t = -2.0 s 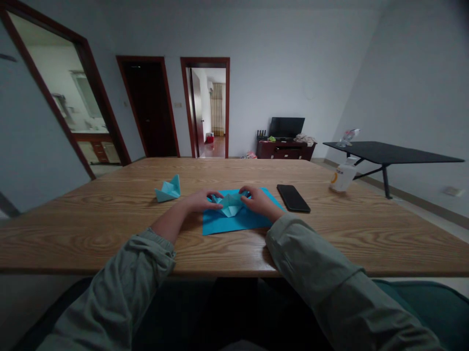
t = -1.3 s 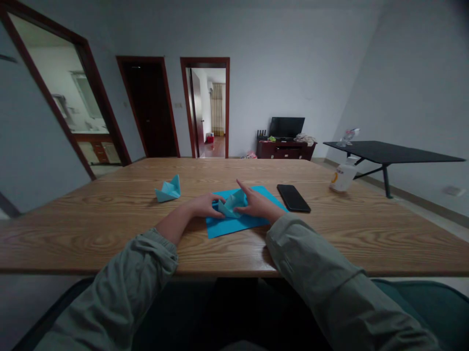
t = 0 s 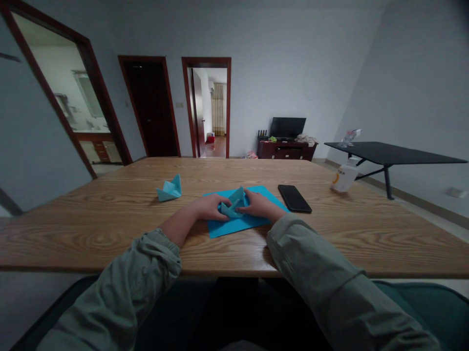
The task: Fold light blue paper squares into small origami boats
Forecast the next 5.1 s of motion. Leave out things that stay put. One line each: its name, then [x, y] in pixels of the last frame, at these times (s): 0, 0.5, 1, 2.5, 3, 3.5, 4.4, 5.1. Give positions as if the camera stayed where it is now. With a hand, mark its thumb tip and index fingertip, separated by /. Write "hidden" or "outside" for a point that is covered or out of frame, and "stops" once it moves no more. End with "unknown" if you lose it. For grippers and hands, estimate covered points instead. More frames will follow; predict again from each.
light blue origami boat: [234, 204] [234, 204] [221, 185] [248, 197] [201, 185] [186, 181] [180, 184] [180, 184]
light blue origami boat: [170, 190] [170, 190] [170, 190] [170, 190] [169, 187] [152, 190] stops
bright blue paper sheet: [245, 219] [245, 219] [245, 219] [245, 219] [245, 219] [235, 212] stops
left hand: [228, 220]/[232, 208] [227, 220]/[232, 208] [221, 199]/[219, 191] [241, 212]/[243, 201] [202, 196]/[199, 186] [187, 188]/[181, 172] [210, 198]/[211, 191] [220, 217]/[223, 201]
right hand: [237, 210]/[242, 188] [237, 210]/[241, 189] [237, 201]/[242, 186] [232, 211]/[229, 203] [233, 211]/[230, 204] [231, 209]/[228, 201] [262, 185]/[261, 187] [264, 183]/[265, 184]

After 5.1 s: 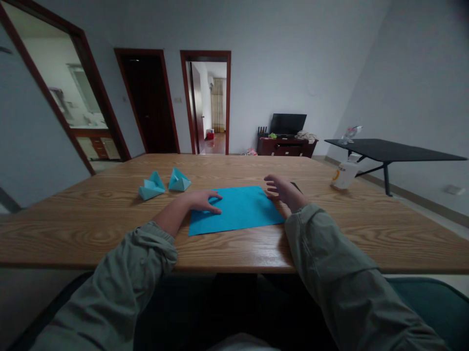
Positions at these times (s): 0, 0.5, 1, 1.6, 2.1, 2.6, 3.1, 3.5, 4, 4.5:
bright blue paper sheet: [238, 208] [242, 200] [235, 208] [242, 206] [240, 206] [239, 195] [239, 205] [232, 204] [231, 202] [235, 198]
left hand: [220, 214]/[222, 198] [228, 213]/[229, 197] [215, 191]/[216, 190] [229, 207]/[226, 193] [228, 207]/[225, 193] [215, 183]/[213, 165] [236, 202]/[237, 193] [233, 201]/[229, 192] [228, 199]/[219, 189] [235, 200]/[231, 198]
right hand: [265, 179]/[266, 180] [264, 169]/[256, 172] [238, 206]/[235, 199] [255, 185]/[256, 187] [248, 189]/[249, 193] [252, 192]/[244, 187] [242, 195]/[239, 193] [239, 201]/[235, 194] [240, 200]/[237, 193] [245, 188]/[243, 189]

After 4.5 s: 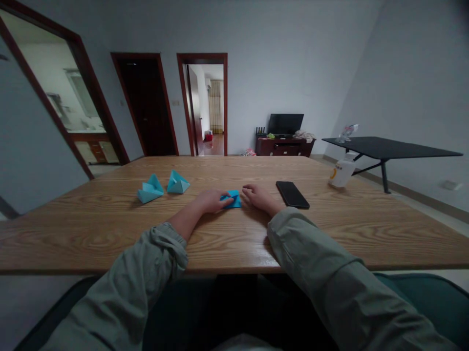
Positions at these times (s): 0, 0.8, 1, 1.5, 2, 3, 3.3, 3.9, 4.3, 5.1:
bright blue paper sheet: [232, 199] [230, 187] [230, 189] [232, 197] [232, 201] [235, 204] stops
left hand: [234, 200]/[230, 199] [209, 171]/[209, 178] [217, 186]/[214, 180] [218, 199]/[219, 183] [217, 195]/[215, 188] [225, 201]/[228, 194] [230, 204]/[232, 200] [231, 207]/[234, 200] stops
right hand: [243, 189]/[241, 190] [245, 184]/[242, 186] [247, 190]/[245, 189] [249, 196]/[245, 189] [245, 197]/[245, 195] [246, 198]/[244, 194] [246, 198]/[244, 193] [238, 203]/[232, 198] [239, 205]/[232, 196] [239, 208]/[236, 203]

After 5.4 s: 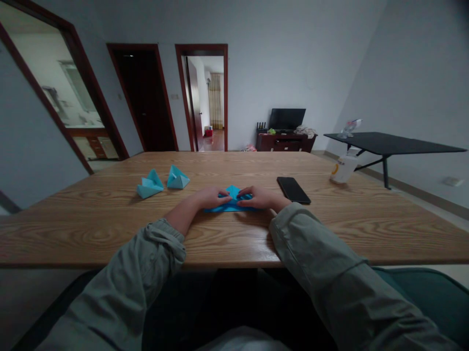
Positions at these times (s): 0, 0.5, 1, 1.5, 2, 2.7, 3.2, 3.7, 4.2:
left hand: [231, 200]/[231, 199] [221, 202]/[222, 200] [213, 202]/[218, 200] [218, 195]/[221, 189] [219, 195]/[222, 191] [209, 197]/[206, 193] [211, 194]/[208, 191] stops
right hand: [239, 205]/[238, 198] [248, 205]/[241, 198] [258, 205]/[249, 199] [247, 198]/[245, 194] [232, 194]/[232, 194] stops

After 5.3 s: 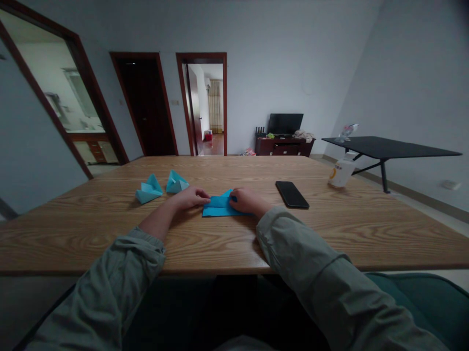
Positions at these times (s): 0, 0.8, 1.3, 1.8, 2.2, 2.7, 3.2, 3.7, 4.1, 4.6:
left hand: [211, 203]/[210, 201] [211, 204]/[211, 200] [211, 204]/[211, 200] [211, 203]/[211, 200] [211, 203]/[211, 199] [211, 203]/[211, 199] [210, 202]/[210, 201] [233, 211]/[231, 198] unknown
right hand: [232, 202]/[232, 202] [243, 191]/[240, 186] [254, 201]/[252, 199] [250, 201]/[242, 198] [245, 200]/[238, 196] [250, 198]/[246, 193] [251, 201]/[246, 199] [233, 205]/[227, 198] [237, 199]/[236, 189] [250, 187]/[249, 189]

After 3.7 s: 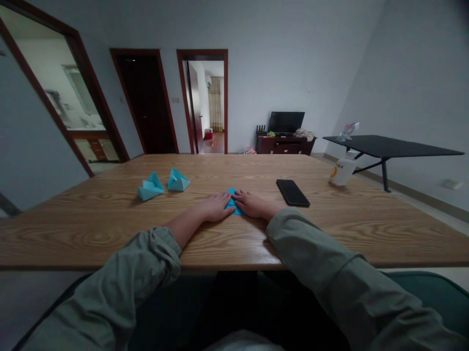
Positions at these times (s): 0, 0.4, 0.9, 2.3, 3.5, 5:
bright blue paper sheet: [233, 202] [234, 201] hidden [232, 181] [235, 192] [234, 193]
right hand: [235, 203]/[229, 196] [239, 197]/[238, 187] [252, 185]/[251, 187] [251, 176]/[250, 173] [249, 186]/[250, 193] [252, 194]/[254, 191]

